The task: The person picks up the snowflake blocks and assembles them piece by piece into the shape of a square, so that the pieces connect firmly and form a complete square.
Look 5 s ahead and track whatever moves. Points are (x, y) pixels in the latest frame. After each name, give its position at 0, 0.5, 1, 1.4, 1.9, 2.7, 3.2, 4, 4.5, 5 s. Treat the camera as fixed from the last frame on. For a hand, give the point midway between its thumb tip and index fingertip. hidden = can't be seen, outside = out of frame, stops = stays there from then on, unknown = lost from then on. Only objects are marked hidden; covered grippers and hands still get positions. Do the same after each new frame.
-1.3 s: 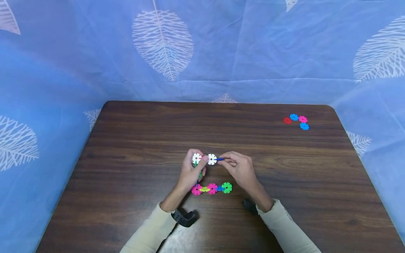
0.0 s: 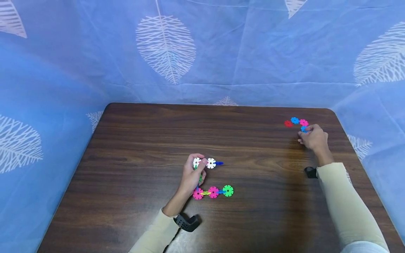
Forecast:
light blue snowflake block: (304, 129) (305, 129) (307, 131) (305, 139) (268, 148) (232, 161) (231, 162) stops
right hand: (306, 130) (311, 128) (311, 131) (311, 135) (275, 147) (238, 160) (238, 161) stops

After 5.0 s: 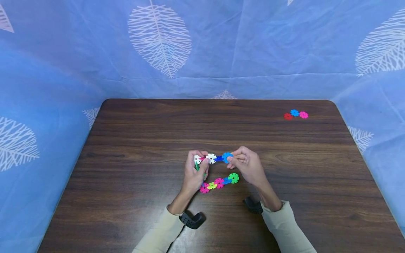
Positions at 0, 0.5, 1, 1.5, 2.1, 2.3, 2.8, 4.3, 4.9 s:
multicolored snowflake block assembly: (215, 171) (214, 170) (216, 170) (217, 170) (212, 160) (211, 158) (217, 158) (210, 160) (209, 159)
light blue snowflake block: (227, 158) (228, 159) (229, 159) (229, 157) (222, 141) (221, 137) (217, 137) (194, 147) (193, 146)
left hand: (210, 158) (211, 157) (212, 157) (213, 158) (206, 146) (205, 145) (208, 152) (204, 150) (202, 150)
right hand: (235, 157) (236, 159) (237, 159) (237, 157) (232, 165) (231, 166) (240, 158) (258, 144) (295, 123)

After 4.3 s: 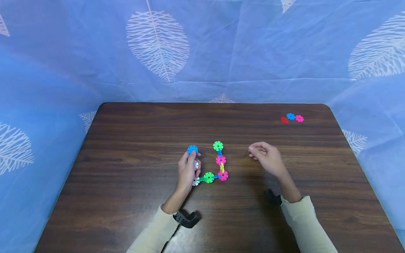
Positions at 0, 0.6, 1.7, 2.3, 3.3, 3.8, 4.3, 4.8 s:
multicolored snowflake block assembly: (208, 164) (207, 163) (207, 164) (208, 165) (212, 170) stops
red snowflake block: (285, 120) (285, 120) hidden (248, 135) (207, 153) (208, 154) (206, 154) (201, 154)
right hand: (255, 147) (292, 126) unknown

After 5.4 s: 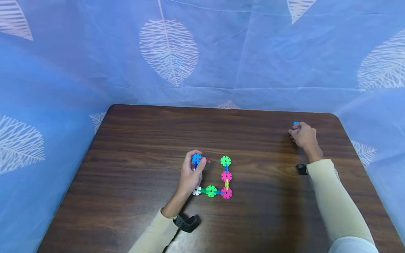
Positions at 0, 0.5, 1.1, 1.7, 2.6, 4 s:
light blue snowflake block: (296, 124) (297, 124) (297, 127) (248, 148) (216, 163) (211, 159)
right hand: (295, 129) (304, 122) (300, 128) (252, 146) (221, 161) (235, 149)

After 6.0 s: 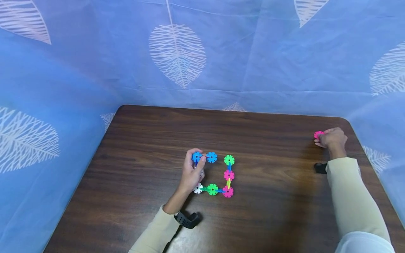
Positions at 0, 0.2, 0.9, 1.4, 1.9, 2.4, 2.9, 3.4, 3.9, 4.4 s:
pink snowflake block: hidden (314, 137) (245, 147) (226, 156) (224, 160) (224, 161) (220, 160) (220, 159) (220, 162) (222, 162)

